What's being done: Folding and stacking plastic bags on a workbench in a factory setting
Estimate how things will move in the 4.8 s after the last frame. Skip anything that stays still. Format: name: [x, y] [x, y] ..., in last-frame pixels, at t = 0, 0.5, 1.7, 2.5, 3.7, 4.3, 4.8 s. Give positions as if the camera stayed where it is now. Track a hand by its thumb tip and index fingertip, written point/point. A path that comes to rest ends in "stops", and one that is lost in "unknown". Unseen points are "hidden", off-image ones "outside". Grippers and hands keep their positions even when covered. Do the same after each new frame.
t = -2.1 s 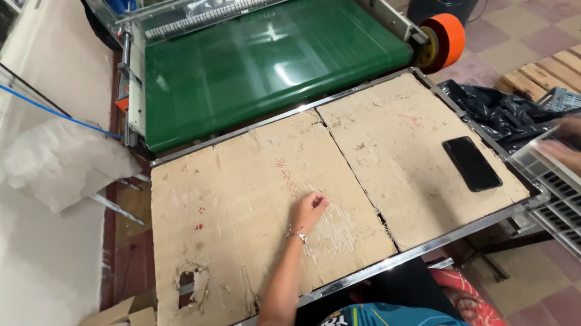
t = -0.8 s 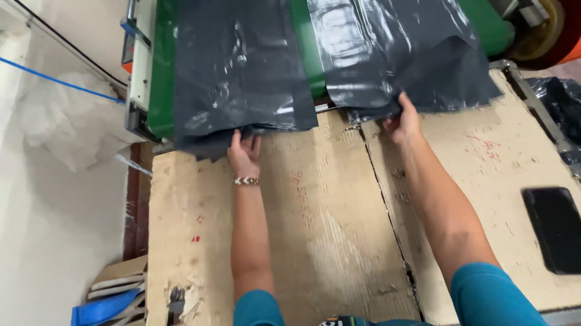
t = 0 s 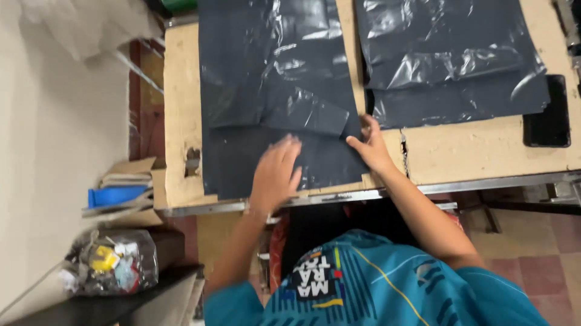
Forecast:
bunch of black plastic bags: [277, 95] [278, 99] [279, 127] [279, 74] [281, 73] [288, 118] [289, 122]
left hand: [300, 166]/[300, 144] [269, 104]/[271, 105] [195, 232]/[204, 211] [190, 78]/[203, 86] [230, 69]/[259, 70] [221, 110]/[206, 107] [257, 179]/[254, 179]
right hand: [346, 137]/[360, 116] [347, 155]/[351, 138] [382, 152]/[365, 135] [333, 10]/[339, 11] [310, 15]/[316, 6] [371, 127]/[355, 121] [273, 185]/[266, 157]

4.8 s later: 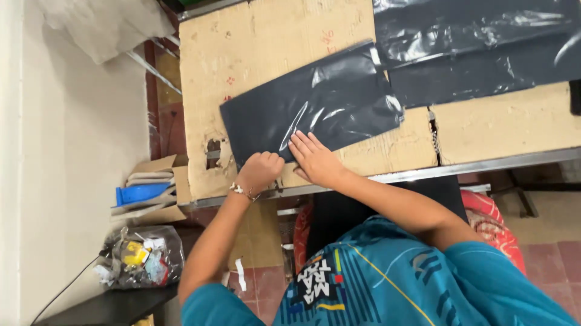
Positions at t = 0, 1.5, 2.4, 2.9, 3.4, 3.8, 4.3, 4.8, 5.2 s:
bunch of black plastic bags: [311, 107] [289, 134] stops
bunch of black plastic bags: [477, 47] outside outside outside outside [557, 86] [441, 33] [443, 24] [460, 26]
left hand: [281, 167]/[278, 168] [459, 56]/[462, 60] [508, 78]/[502, 31] [479, 106]/[466, 67] [434, 123]/[435, 120] [446, 186]/[441, 182] [362, 18]/[353, 30] [425, 52]/[419, 27] [398, 70]/[408, 55]
right hand: [297, 173]/[289, 145] outside [545, 19]/outside [539, 6]/[543, 4] outside outside outside outside outside

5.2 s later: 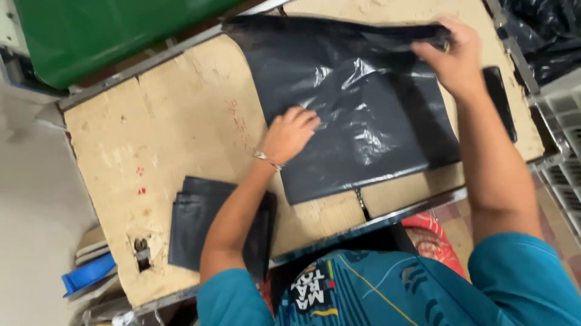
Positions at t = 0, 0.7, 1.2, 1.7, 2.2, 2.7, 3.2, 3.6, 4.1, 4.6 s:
bunch of black plastic bags: [204, 222] [204, 222] [204, 222] [204, 222] [204, 222] [237, 212] [238, 272] [233, 230] [233, 215] [330, 255]
bunch of black plastic bags: [350, 109] [358, 129] [397, 149] [421, 137] [408, 167] [406, 177] [252, 190] [236, 214] [237, 205] [323, 239]
left hand: [310, 133]/[316, 118] [311, 197]/[300, 186] [379, 143]/[375, 151] [397, 115]/[382, 99] [346, 229]/[323, 207] [192, 218]/[186, 219] [158, 274]/[171, 240] [190, 228]/[160, 228] [201, 197]/[183, 194] [300, 246]/[295, 239]
right hand: [412, 44]/[422, 31] [434, 165]/[423, 141] [393, 207]/[388, 207] [442, 176]/[428, 180] [451, 172]/[462, 149] [440, 184]/[439, 163] [281, 217]/[287, 197] [253, 253]/[251, 225] [244, 291]/[223, 258] [378, 261]/[372, 234]

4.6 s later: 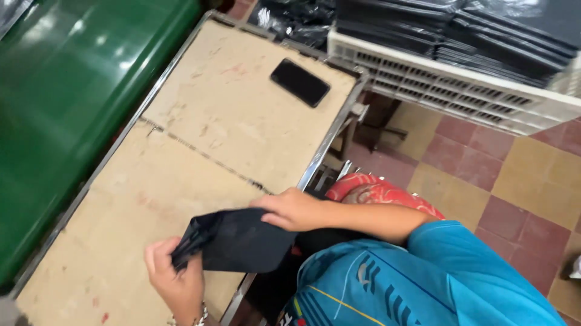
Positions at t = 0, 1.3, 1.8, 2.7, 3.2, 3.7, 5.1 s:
bunch of black plastic bags: [234, 243] outside outside outside hidden hidden hidden
bunch of black plastic bags: [236, 239] outside outside outside outside hidden hidden
left hand: [193, 246]/[181, 242] outside outside [170, 231]/[171, 233] [176, 223]/[177, 223] [88, 220]/[104, 213] [148, 268]/[145, 260]
right hand: [265, 221]/[252, 206] outside outside [224, 206]/[215, 180] [226, 202]/[218, 179] [169, 119]/[167, 119] [225, 242]/[217, 213]

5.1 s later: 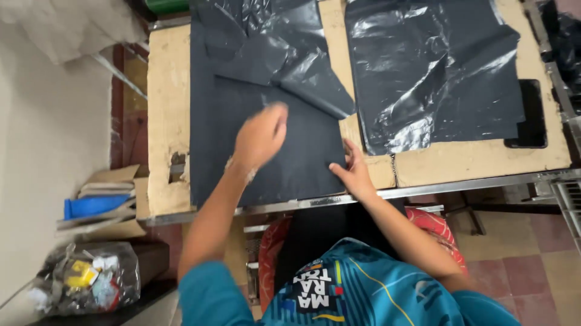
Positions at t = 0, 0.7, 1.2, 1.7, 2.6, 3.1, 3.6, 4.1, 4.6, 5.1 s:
bunch of black plastic bags: [268, 100] [273, 95] [264, 123] [260, 128] [253, 165] [274, 98] [272, 87] [273, 85] [275, 130] [276, 146]
left hand: [285, 125]/[288, 117] [266, 105]/[265, 115] [260, 174]/[259, 176] [271, 200]/[250, 176] [122, 167]/[139, 143] [218, 127]/[209, 128] [289, 117]/[277, 99] [275, 105]/[278, 97] [186, 112]/[214, 109] [227, 163]/[208, 150]
right hand: [332, 165]/[347, 139] [336, 175]/[332, 160] [329, 149]/[333, 144] [315, 131]/[318, 101] [398, 132]/[384, 128] [320, 46]/[333, 49] [314, 52]/[335, 40] [304, 27]/[317, 24] [351, 120]/[339, 121] [350, 155]/[341, 150]

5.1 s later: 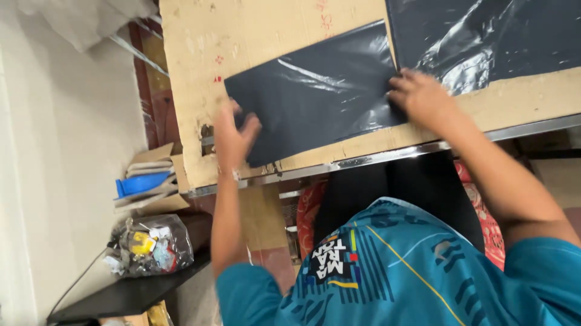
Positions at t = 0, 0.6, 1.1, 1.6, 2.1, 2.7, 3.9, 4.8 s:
bunch of black plastic bags: [313, 95] [330, 117] [304, 119] [291, 97] stops
bunch of black plastic bags: [486, 38] [486, 38] [486, 38] outside outside [504, 53] [432, 14] [438, 52]
left hand: [261, 123]/[241, 111] [298, 143]/[302, 141] [255, 113]/[247, 108] [448, 98]/[455, 44] [412, 71]/[438, 53] [398, 130]/[424, 123] [436, 57]/[445, 15] [331, 64]/[333, 38]
right hand: [395, 100]/[384, 96] [323, 176]/[316, 169] [433, 94]/[424, 84] outside outside outside outside [534, 63]/[528, 57]

